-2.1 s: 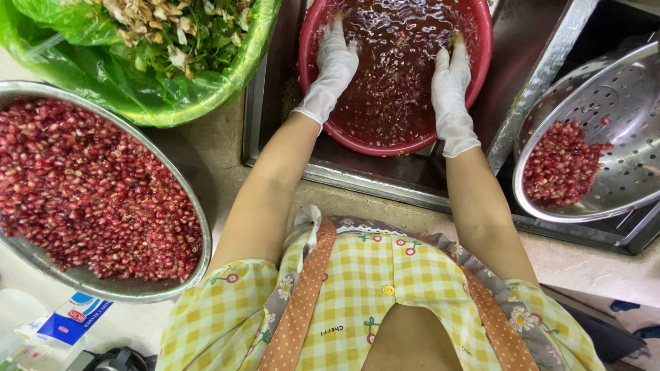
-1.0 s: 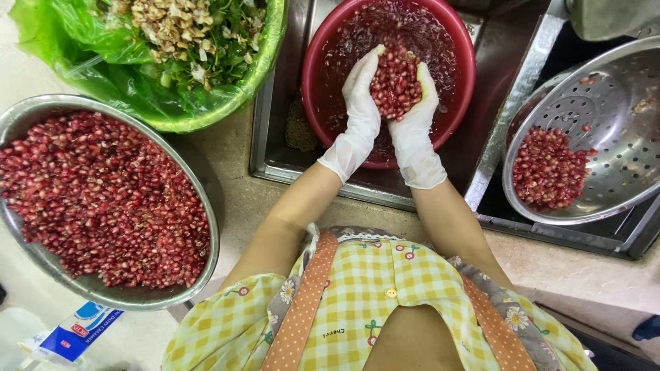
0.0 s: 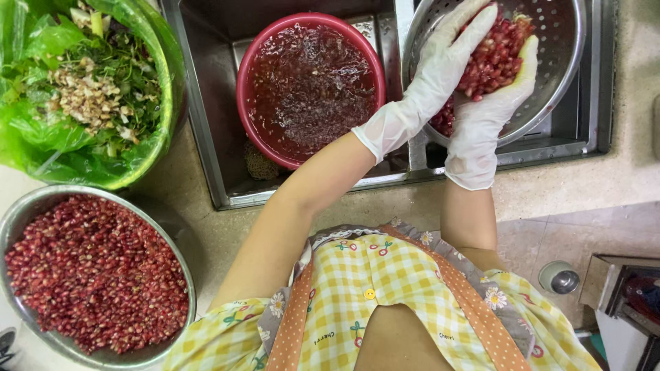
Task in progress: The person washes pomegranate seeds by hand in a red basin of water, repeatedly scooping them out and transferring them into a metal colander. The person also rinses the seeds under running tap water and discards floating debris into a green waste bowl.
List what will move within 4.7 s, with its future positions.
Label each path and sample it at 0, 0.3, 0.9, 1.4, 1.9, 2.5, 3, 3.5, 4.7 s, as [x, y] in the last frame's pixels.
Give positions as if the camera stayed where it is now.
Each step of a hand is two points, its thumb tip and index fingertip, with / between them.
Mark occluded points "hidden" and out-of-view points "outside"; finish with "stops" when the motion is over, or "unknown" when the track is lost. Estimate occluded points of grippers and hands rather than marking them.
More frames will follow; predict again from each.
handful of pomegranate seeds: hidden hidden hidden hidden [330, 99] [412, 61] hidden hidden hidden
left hand: [489, 17]/outside [419, 18]/[426, 7] [303, 93]/[285, 71] [301, 76]/[305, 89] [307, 80]/[314, 73] [395, 36]/[403, 22] [437, 33]/[436, 4] [427, 44]/[431, 16] [241, 104]/[271, 80]
right hand: [538, 46]/[513, 19] [509, 45]/[503, 38] [359, 75]/[366, 56] [363, 72]/[352, 78] [342, 81]/[334, 74] [450, 41]/[427, 13] [512, 48]/[513, 31] [542, 32]/[541, 26] [251, 129]/[247, 119]

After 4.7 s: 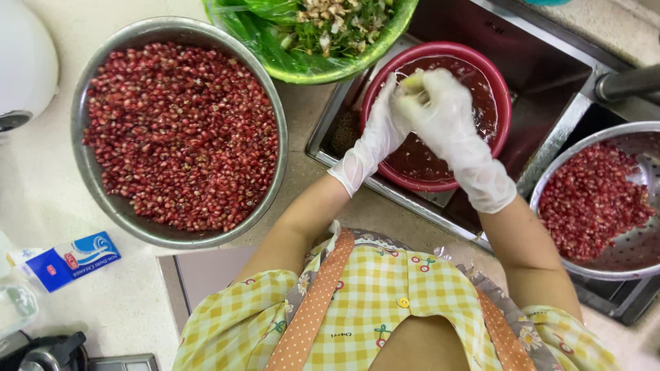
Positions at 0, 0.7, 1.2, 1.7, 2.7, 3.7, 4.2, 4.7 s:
handful of pomegranate seeds: hidden hidden hidden [432, 113] [643, 166] hidden hidden hidden
handful of pomegranate seeds: hidden hidden hidden hidden hidden hidden [432, 125] [457, 117]
left hand: [391, 77]/[422, 73] [398, 96]/[389, 79] [379, 125]/[385, 101] [417, 89]/[426, 92] [636, 132]/[646, 115] [394, 105]/[385, 93] [422, 102]/[421, 105] [448, 95]/[458, 87]
right hand: [404, 101]/[407, 92] [474, 112]/[482, 99] [486, 114]/[472, 117] [463, 101]/[448, 94] outside [473, 129]/[482, 127] [460, 109]/[444, 104] [485, 104]/[476, 91]

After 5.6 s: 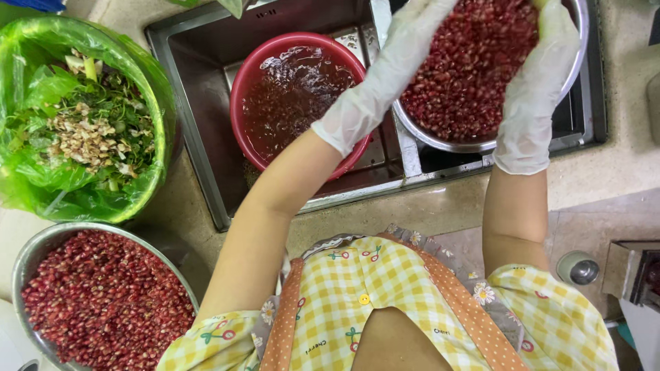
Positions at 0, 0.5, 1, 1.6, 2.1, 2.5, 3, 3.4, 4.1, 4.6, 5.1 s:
handful of pomegranate seeds: hidden hidden hidden [328, 129] [292, 121] [302, 92] [487, 35] hidden hidden hidden hidden
left hand: outside [294, 106]/[285, 83] [299, 111]/[290, 112] [302, 120]/[314, 120] [269, 111]/[275, 100] [276, 74]/[280, 59] outside [318, 52]/[315, 19] [298, 117]/[291, 91] [295, 127]/[306, 99] [294, 129]/[309, 111]
right hand: outside [333, 100]/[322, 80] [362, 93]/[368, 95] [360, 112]/[347, 108] [298, 97]/[286, 97] [324, 62]/[296, 55] [537, 17]/outside [444, 34]/[446, 11] [356, 89]/[358, 78] [494, 53]/[499, 41] [518, 57]/[517, 41]

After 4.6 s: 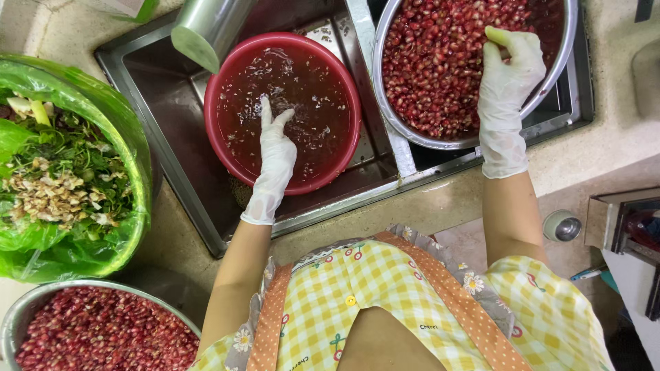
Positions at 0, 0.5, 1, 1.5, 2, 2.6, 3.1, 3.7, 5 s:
left hand: [286, 137]/[294, 108] [285, 141]/[299, 121] [286, 148]/[300, 129] [287, 143]/[297, 123] [289, 139]/[295, 123] [318, 134]/[316, 115] [265, 110]/[254, 91] [296, 98]/[294, 82] [271, 103]/[278, 94]
right hand: [487, 46]/[491, 34] [512, 48]/[510, 32] [491, 48]/[494, 47] [473, 52]/[480, 49] [506, 55]/[519, 35] [289, 70]/[288, 59] [264, 55]/[255, 45] [305, 87]/[301, 63] [297, 89]/[290, 90]

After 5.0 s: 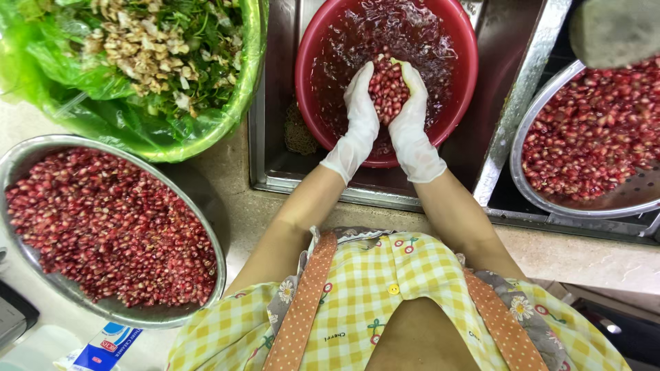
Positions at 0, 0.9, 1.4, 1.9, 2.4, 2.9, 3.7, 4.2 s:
handful of pomegranate seeds: [387, 89] outside hidden hidden hidden hidden hidden hidden
handful of pomegranate seeds: hidden hidden hidden hidden hidden hidden [397, 101] outside
left hand: [367, 67]/[375, 59] outside [544, 33]/[572, 7] [346, 58]/[348, 30] [361, 70]/[353, 59] [350, 89]/[351, 100] [383, 71]/[396, 58] outside
right hand: [409, 67]/[398, 64] outside outside [390, 58]/[396, 29] [387, 68]/[394, 52] [372, 87]/[378, 93] [418, 81]/[409, 70] outside

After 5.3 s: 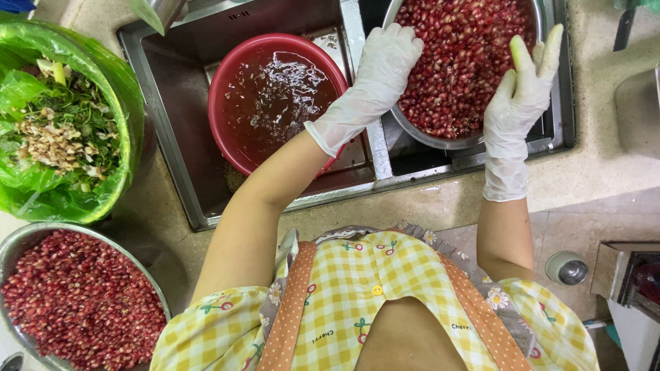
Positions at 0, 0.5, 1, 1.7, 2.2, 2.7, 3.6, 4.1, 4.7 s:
metal colander: [464, 60] [455, 64] [463, 67] [455, 64] [458, 61] [462, 55] [471, 60] [455, 85] [404, 132]
left hand: [404, 58]/[413, 50] [383, 78]/[387, 67] [382, 70]/[385, 66] [382, 48]/[395, 39] [407, 68]/[416, 57] [419, 82]/[427, 50] [383, 92]/[384, 70] [313, 102]/[307, 85] [240, 83]/[222, 63]
right hand: [516, 73]/[515, 39] [528, 83]/[556, 47] [533, 93]/[567, 54] [518, 103]/[544, 69] [524, 89]/[560, 56] [428, 77]/[426, 68] [569, 39]/[555, 64] [532, 83]/[517, 96] [353, 115]/[343, 101]

